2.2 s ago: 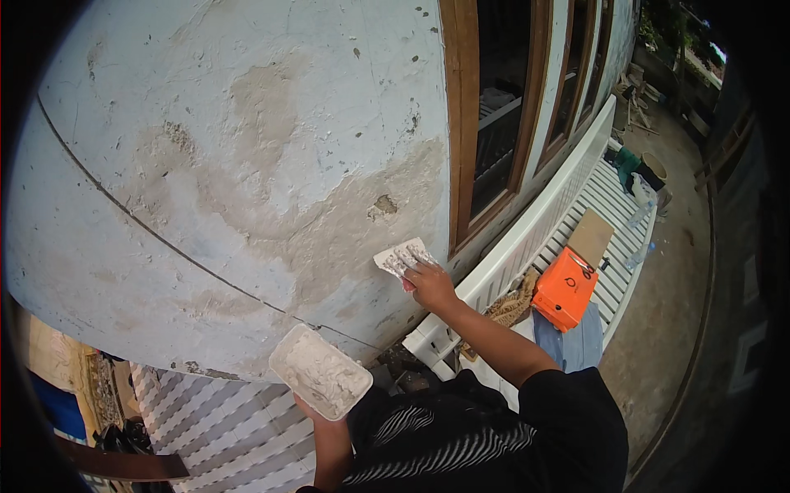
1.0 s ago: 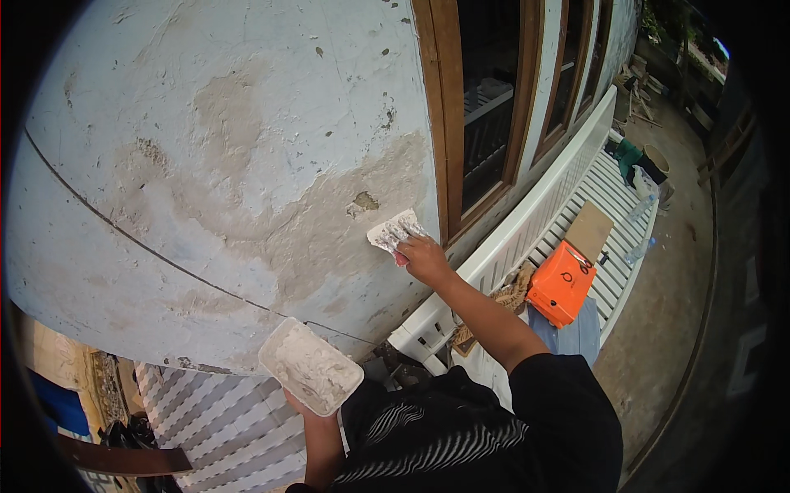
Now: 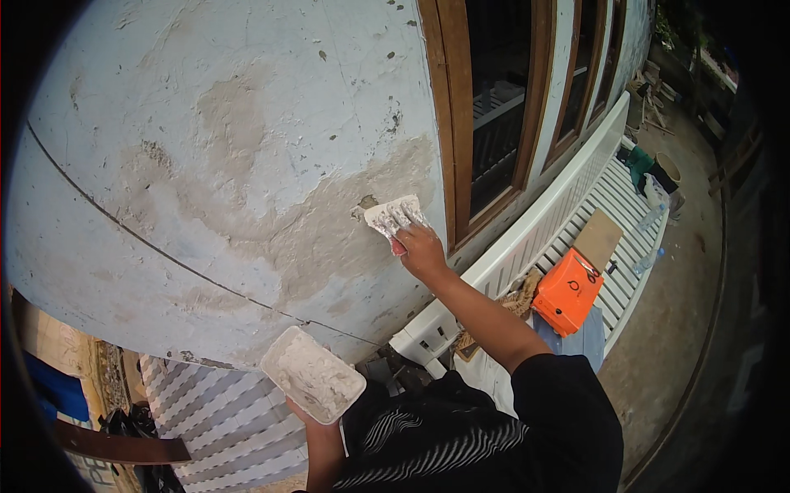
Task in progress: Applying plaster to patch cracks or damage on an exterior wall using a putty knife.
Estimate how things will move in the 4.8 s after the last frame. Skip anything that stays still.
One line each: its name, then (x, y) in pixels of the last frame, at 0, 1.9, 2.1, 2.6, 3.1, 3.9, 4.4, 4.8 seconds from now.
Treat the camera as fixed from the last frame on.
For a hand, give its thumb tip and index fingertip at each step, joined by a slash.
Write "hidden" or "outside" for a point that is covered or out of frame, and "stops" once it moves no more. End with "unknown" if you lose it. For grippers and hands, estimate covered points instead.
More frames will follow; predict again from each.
red plaster-covered putty knife: (396, 218) (438, 215) (397, 235) (432, 216) (437, 208) (395, 237) (430, 222) (421, 234)
white rectangular tub of plaster: (314, 375) (312, 369) (315, 368) (310, 369) (323, 360) (312, 366) (319, 358) (318, 361)
left hand: (280, 382)/(299, 348) (278, 377)/(299, 345) (280, 377)/(300, 344) (278, 376)/(296, 344) (290, 365)/(312, 334) (280, 370)/(299, 340) (288, 363)/(309, 334) unknown
right hand: (402, 249)/(397, 241) (432, 220)/(439, 215) (414, 238)/(419, 219) (435, 220)/(443, 218) (436, 214)/(446, 214) (411, 233)/(421, 220) (434, 224)/(442, 227) (423, 235)/(427, 230)

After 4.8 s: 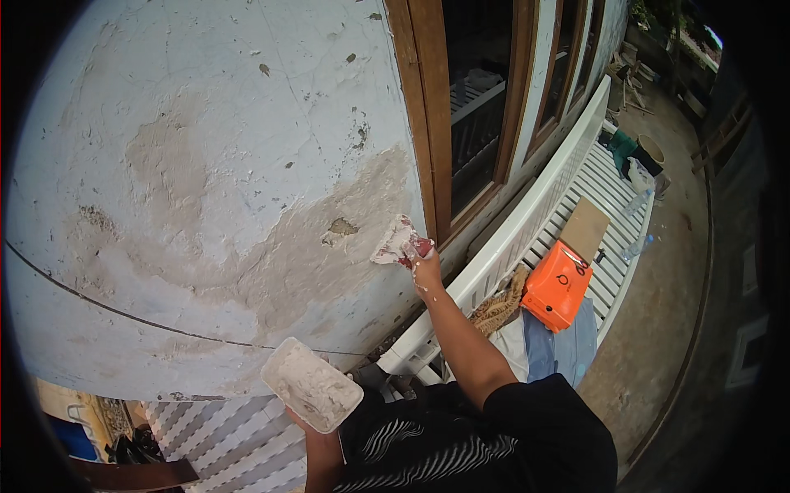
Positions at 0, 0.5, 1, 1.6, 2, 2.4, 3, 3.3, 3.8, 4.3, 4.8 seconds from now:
red plaster-covered putty knife: (400, 244) (370, 256) (391, 269) (393, 264) (384, 264) (373, 250) (385, 261) (392, 261) (393, 263) (386, 262) (368, 251)
white rectangular tub of plaster: (306, 390) (304, 393) (296, 401) (303, 400) (295, 409) (296, 405) (296, 404) (302, 402) (300, 398) (299, 401) (305, 403)
right hand: (402, 246)/(406, 239) (374, 255)/(376, 246) (398, 270)/(399, 262) (398, 268)/(395, 265) (390, 266)/(391, 260) (381, 252)/(382, 242) (394, 261)/(395, 254) (399, 259)/(398, 253) (398, 260)/(397, 253) (396, 262)/(395, 254) (381, 254)/(378, 247)

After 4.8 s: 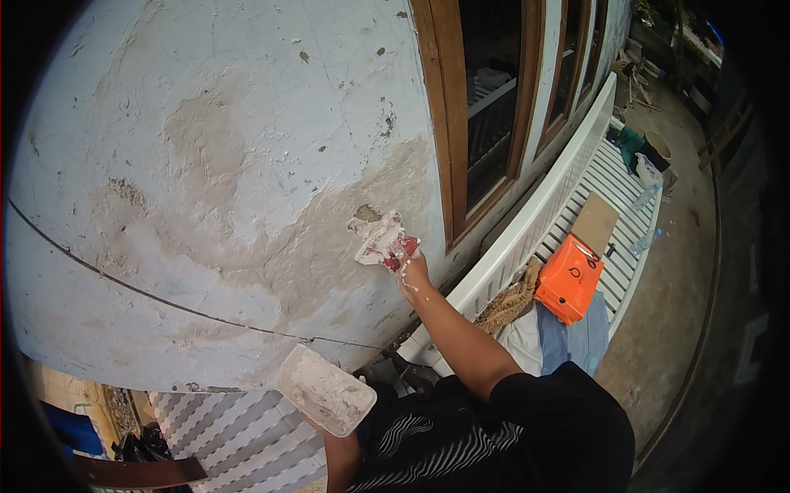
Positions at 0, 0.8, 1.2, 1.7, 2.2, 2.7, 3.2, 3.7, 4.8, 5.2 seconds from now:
red plaster-covered putty knife: (386, 243) (393, 248) (395, 246) (391, 239) (443, 239) (388, 222) (346, 244) (394, 209) (339, 283) (403, 226)
white rectangular tub of plaster: (326, 391) (325, 390) (319, 390) (320, 384) (308, 388) (295, 387) (298, 387) (315, 398) stops
left hand: (296, 403)/(311, 365) (296, 399)/(310, 363) (293, 400)/(307, 362) (292, 395)/(308, 356) (283, 401)/(298, 357) (271, 396)/(286, 358) (273, 397)/(288, 357) (293, 412)/(302, 372) stops
right hand: (399, 245)/(396, 238) (402, 249)/(401, 243) (405, 246)/(403, 238) (402, 240)/(402, 233) (451, 244)/(449, 231) (377, 240)/(382, 232) (339, 275)/(345, 253) (385, 243)/(388, 222) (349, 309)/(346, 294) (393, 255)/(397, 239)

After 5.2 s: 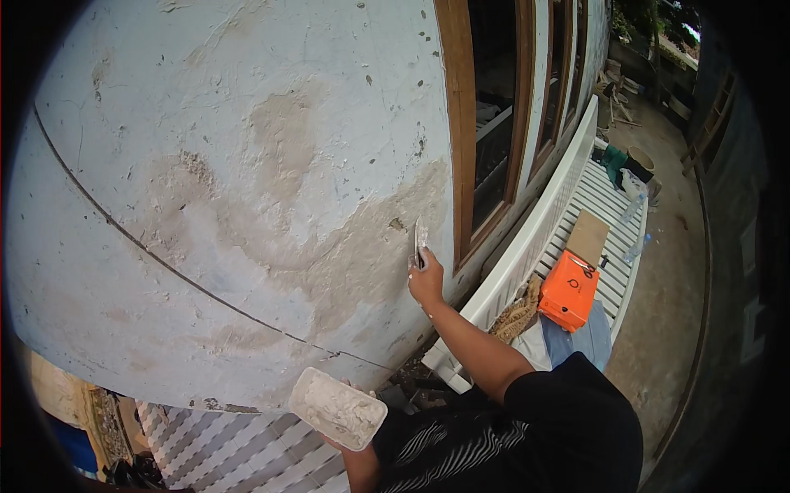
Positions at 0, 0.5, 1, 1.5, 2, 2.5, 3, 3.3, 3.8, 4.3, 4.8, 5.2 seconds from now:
red plaster-covered putty knife: (418, 243) (432, 257) (415, 279) (412, 285) (365, 316) (350, 246) (362, 271) (356, 291) (360, 250) (401, 317) (441, 300) (411, 325)
white rectangular tub of plaster: (338, 409) (335, 404) (338, 401) (342, 398) (339, 413) (339, 415) (336, 415) (336, 409) (349, 410) (360, 416) (372, 371) (374, 364)
right hand: (410, 270)/(413, 256) (422, 278)/(423, 270) (409, 297)/(408, 287) (418, 299)/(417, 284) (375, 330)/(375, 317) (359, 286)/(351, 272) (380, 299)/(368, 291) (372, 316)/(363, 314) (372, 289)/(364, 282) (413, 330)/(405, 320) (457, 295)/(450, 284) (430, 318)/(423, 306)

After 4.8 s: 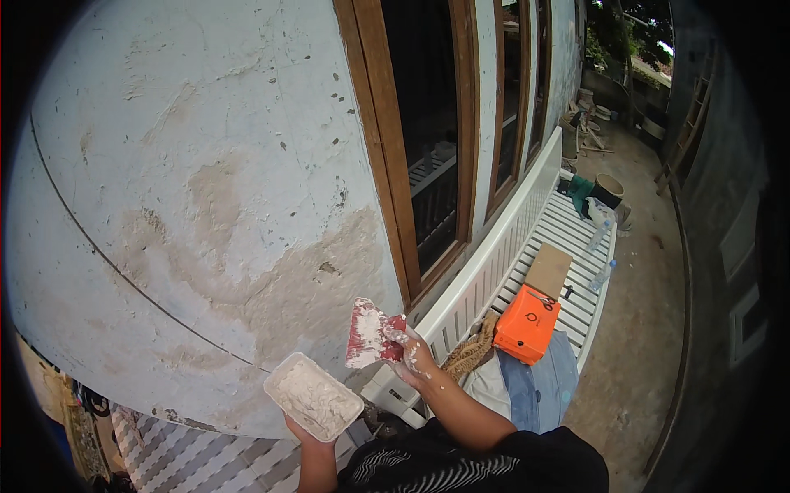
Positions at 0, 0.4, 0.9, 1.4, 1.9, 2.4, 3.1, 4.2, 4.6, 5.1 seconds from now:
red plaster-covered putty knife: (374, 335) (343, 356) (317, 401) (308, 426) (309, 423) (302, 430) (316, 426) (305, 427) (311, 435) (315, 437)
white rectangular tub of plaster: (314, 397) (313, 390) (282, 417) (276, 443) (276, 446) (289, 451) (279, 453) stops
left hand: (285, 397)/(302, 374) (280, 386)/(297, 361) (250, 415)/(264, 389) (243, 443)/(255, 417) (240, 455)/(249, 423) (257, 462)/(264, 428) (250, 471)/(248, 435) (256, 478)/(253, 441) stops
right hand: (389, 332)/(384, 321) (359, 351)/(354, 340) (326, 408)/(336, 395) (318, 438)/(324, 428) (323, 441)/(322, 426) (327, 453)/(311, 422) (333, 447)/(326, 434) (321, 448)/(318, 434) (323, 448)/(317, 435) (325, 441)/(318, 426)

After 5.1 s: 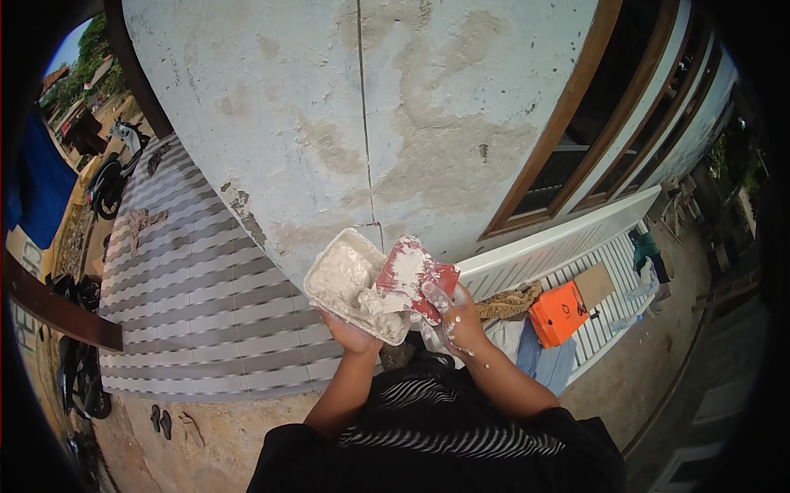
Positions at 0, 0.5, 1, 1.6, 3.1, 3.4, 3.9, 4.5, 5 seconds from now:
red plaster-covered putty knife: (412, 280) (406, 287) (414, 296) (417, 305) (463, 219) (467, 217) (494, 207) (462, 163) (478, 178)
white rectangular tub of plaster: (357, 286) (359, 283) (359, 299) (368, 313) (403, 248) (414, 246) (419, 244) (392, 243) (387, 244)
left hand: (312, 301)/(333, 261) (318, 298)/(338, 261) (312, 306)/(335, 274) (324, 310)/(352, 281) (362, 236)/(387, 215) (374, 234)/(398, 215) (379, 229)/(403, 213) (355, 233)/(378, 214) (351, 234)/(373, 216)
right hand: (427, 286)/(419, 272) (421, 299)/(412, 286) (426, 309)/(424, 289) (429, 317)/(426, 297) (473, 229)/(462, 214) (473, 231)/(465, 216) (501, 221)/(490, 205) (453, 186)/(464, 175) (467, 204)/(475, 192)

